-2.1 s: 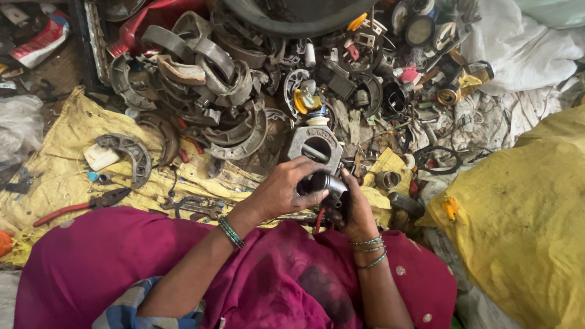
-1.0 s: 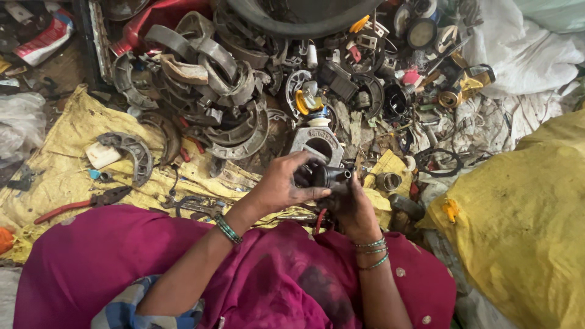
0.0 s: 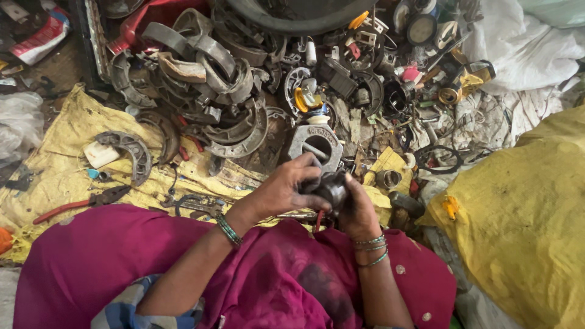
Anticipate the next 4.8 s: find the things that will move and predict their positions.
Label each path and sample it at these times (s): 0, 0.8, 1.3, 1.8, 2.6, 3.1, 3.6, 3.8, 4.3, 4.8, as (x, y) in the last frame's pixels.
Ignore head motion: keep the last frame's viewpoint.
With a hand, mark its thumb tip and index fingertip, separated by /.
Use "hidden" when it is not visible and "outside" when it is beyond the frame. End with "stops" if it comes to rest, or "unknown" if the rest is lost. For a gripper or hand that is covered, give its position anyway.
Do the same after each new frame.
shiny dark metal cylinder with side tube: (331, 189) (327, 177) (323, 182) (314, 186) (328, 190) (333, 201) (334, 201) (339, 195) (334, 183) (329, 169)
left hand: (327, 215)/(322, 186) (321, 185)/(324, 163) (313, 195)/(315, 168) (305, 188)/(306, 177) (327, 212)/(333, 177) (324, 220)/(335, 189) (323, 217)/(332, 188) (329, 215)/(327, 196) (327, 203)/(331, 163) (324, 186)/(319, 158)
right hand: (348, 176)/(332, 178) (337, 190)/(336, 162) (330, 192)/(328, 161) (321, 197)/(324, 168) (356, 175)/(339, 174) (341, 175)/(327, 183) (342, 175)/(327, 179) (343, 173)/(325, 182) (356, 172)/(340, 171) (348, 181)/(346, 157)

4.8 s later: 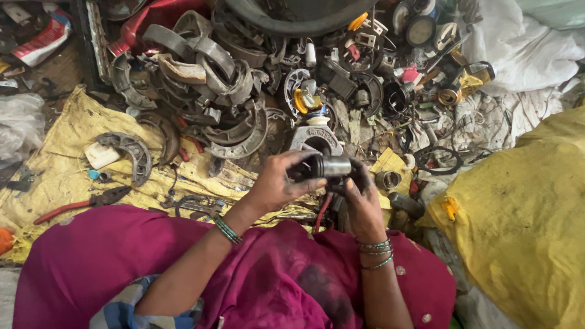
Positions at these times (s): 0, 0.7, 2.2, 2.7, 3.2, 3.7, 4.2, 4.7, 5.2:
shiny dark metal cylinder with side tube: (329, 168) (312, 180) (309, 183) (346, 170) (332, 172) (311, 184) (360, 172) (309, 175) (329, 173)
left hand: (324, 185)/(319, 157) (308, 161)/(297, 171) (287, 155)/(281, 143) (289, 158)/(282, 140) (288, 159)/(283, 143) (288, 160)/(283, 144) (288, 160)/(279, 141) (289, 155)/(280, 137) (330, 183)/(316, 183)
right hand: (347, 181)/(345, 157) (315, 190)/(321, 172) (316, 176)/(334, 162) (321, 174)/(336, 162) (321, 174)/(335, 160) (311, 182)/(326, 167) (334, 180)/(350, 166) (320, 185)/(324, 170) (351, 169)/(332, 164)

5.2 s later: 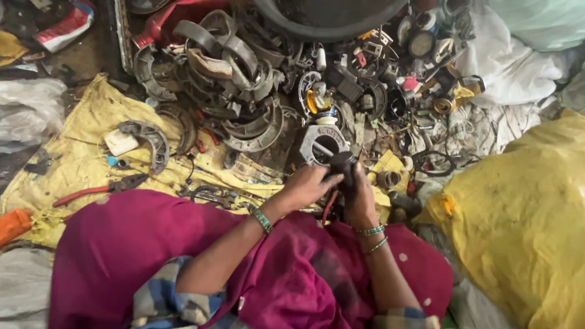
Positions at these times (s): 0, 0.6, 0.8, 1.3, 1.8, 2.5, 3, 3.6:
shiny dark metal cylinder with side tube: (342, 168) (355, 164) (383, 162) (370, 156) stops
dark grooved piston with holes: hidden hidden hidden hidden hidden (422, 108) (347, 154) (348, 157)
left hand: (344, 176)/(330, 177) (347, 178)/(337, 177) (337, 169)/(325, 166) (321, 159)/(317, 143) (317, 165)/(315, 146) (319, 164)/(315, 147) (347, 175)/(338, 131) (344, 169)/(338, 139)
right hand: (362, 166)/(343, 161) (357, 164)/(355, 153) (374, 158)/(378, 154) (396, 126)/(401, 123) (397, 118)/(401, 113) (406, 110)/(409, 110) (363, 169)/(358, 162) (358, 178)/(360, 147)

